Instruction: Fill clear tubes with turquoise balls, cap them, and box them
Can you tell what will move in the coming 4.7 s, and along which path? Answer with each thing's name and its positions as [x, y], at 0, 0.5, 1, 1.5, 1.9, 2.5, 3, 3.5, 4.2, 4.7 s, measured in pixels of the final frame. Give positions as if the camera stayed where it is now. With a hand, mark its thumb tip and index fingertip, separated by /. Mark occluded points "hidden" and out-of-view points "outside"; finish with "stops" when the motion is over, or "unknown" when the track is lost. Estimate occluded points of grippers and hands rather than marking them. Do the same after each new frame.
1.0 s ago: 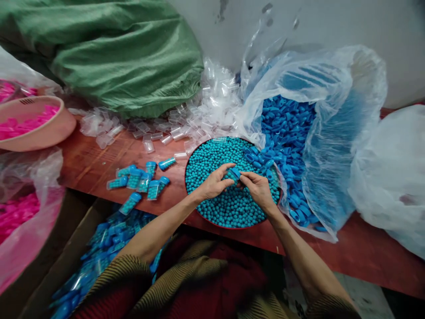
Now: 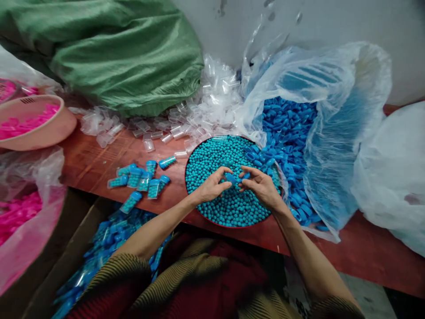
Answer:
clear tube of turquoise balls with blue cap: [232, 179] [231, 182] [204, 178] [165, 182] stops
clear tube of turquoise balls with blue cap: hidden hidden hidden hidden [226, 168] [233, 168] [234, 166] [233, 171] [233, 175] [232, 176]
left hand: [232, 184]/[233, 174] [235, 182]/[237, 172] [205, 182]/[207, 173] [208, 169]/[209, 163] [227, 171]/[227, 164] [228, 171]/[230, 167] [231, 169]/[233, 164] [236, 178]/[237, 165] [234, 182]/[235, 164] [235, 183]/[236, 166]
right hand: [241, 179]/[238, 168] [221, 194]/[233, 166] [221, 192]/[222, 176] [247, 161]/[249, 160] [243, 176]/[242, 172] [239, 170]/[237, 163] [238, 168]/[235, 164] [238, 169]/[234, 168] [237, 173]/[234, 172] [236, 175]/[233, 175]

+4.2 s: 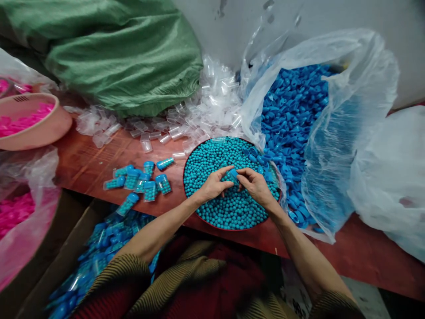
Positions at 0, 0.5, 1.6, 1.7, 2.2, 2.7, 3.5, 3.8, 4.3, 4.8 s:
clear tube of turquoise balls with blue cap: [232, 177] [231, 179] [227, 182] [227, 183] [172, 179] [160, 194] stops
clear tube of turquoise balls with blue cap: hidden hidden hidden hidden hidden [223, 167] [223, 169] [229, 170] [231, 171] [232, 173]
left hand: [233, 184]/[234, 166] [234, 185]/[235, 168] [234, 183]/[232, 178] [233, 184]/[231, 180] [177, 179]/[178, 171] [224, 171]/[222, 164] [222, 174]/[223, 168] [225, 173]/[228, 170] [229, 176]/[231, 168] [233, 179]/[233, 163]
right hand: [236, 176]/[233, 175] [235, 177]/[232, 177] [217, 196]/[227, 171] [216, 197]/[225, 174] [263, 180]/[251, 173] [249, 177]/[246, 177] [245, 181]/[245, 175] [236, 172]/[232, 164] [236, 172]/[233, 173] [238, 174]/[233, 175]

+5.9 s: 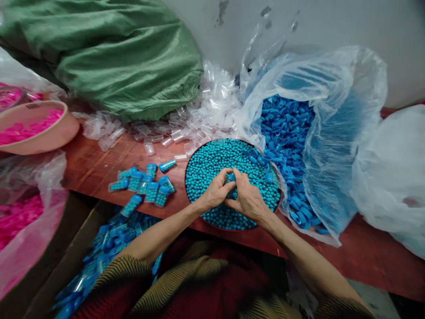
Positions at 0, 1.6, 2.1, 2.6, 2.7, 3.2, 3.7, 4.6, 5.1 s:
clear tube of turquoise balls with blue cap: [231, 181] hidden hidden [148, 210] stops
bunch of empty clear tubes: hidden hidden hidden [188, 121] [188, 121] [201, 122] [215, 130] [220, 151] [220, 151]
right hand: [222, 195]/[231, 167] [235, 189]/[231, 176] unknown

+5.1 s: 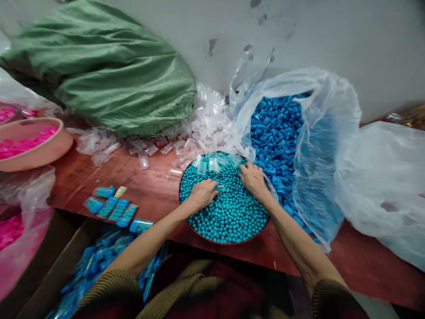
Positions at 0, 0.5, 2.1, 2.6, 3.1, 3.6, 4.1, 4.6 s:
clear plastic tube: hidden hidden hidden hidden hidden [223, 188] [226, 191] [226, 196]
left hand: [216, 192]/[215, 188] [220, 191]/[220, 184] [220, 193]/[225, 183] [222, 200]/[222, 192] [220, 200]/[218, 191] [218, 201]/[217, 192] [225, 202]/[227, 191] [224, 203]/[224, 194]
right hand: [241, 175]/[241, 169] [232, 183]/[232, 173] [230, 193]/[223, 187] [227, 178]/[224, 176] [222, 171]/[219, 169] [225, 189]/[226, 181] [229, 186]/[220, 183] [226, 175]/[224, 171]

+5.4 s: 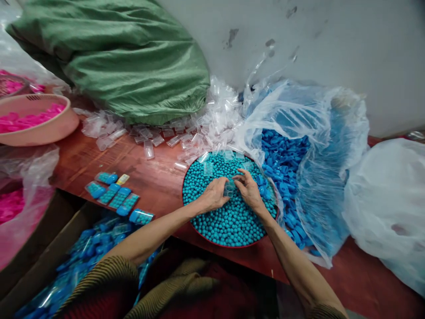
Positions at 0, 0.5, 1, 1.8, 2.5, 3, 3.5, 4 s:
clear plastic tube: [230, 188] [234, 190] [232, 201] [234, 192] [233, 192] [233, 189] [237, 189] [214, 187]
left hand: [228, 197]/[229, 184] [229, 200]/[231, 181] [233, 204]/[232, 187] [233, 204]/[233, 182] [231, 203]/[234, 183] [231, 204]/[237, 176] [235, 198]/[241, 178] [211, 198]/[217, 173]
right hand: [235, 181]/[234, 174] [238, 182]/[234, 174] [216, 168]/[214, 163] [237, 181]/[236, 180] [247, 165]/[245, 161] [238, 179]/[231, 176] [245, 166]/[235, 160] [221, 233]/[215, 217]

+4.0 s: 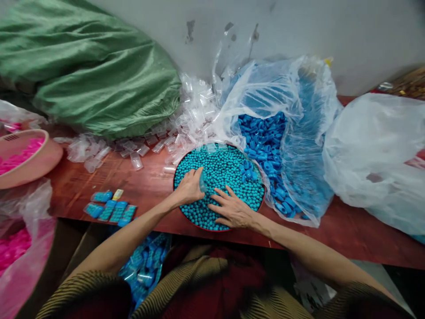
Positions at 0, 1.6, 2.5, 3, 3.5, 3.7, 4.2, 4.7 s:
clear plastic tube: [203, 182] hidden [217, 181] [213, 180] [211, 185] [210, 187] [212, 185] [213, 186]
blue plastic cap: hidden hidden hidden hidden [235, 182] [233, 182] [223, 183] [217, 185]
right hand: [216, 221]/[209, 208] [210, 170]/[210, 162] [234, 184]/[223, 181] [229, 180]/[224, 173] [239, 180]/[234, 174] [235, 185]/[230, 182] [222, 185]/[219, 179] [218, 184]/[220, 186]

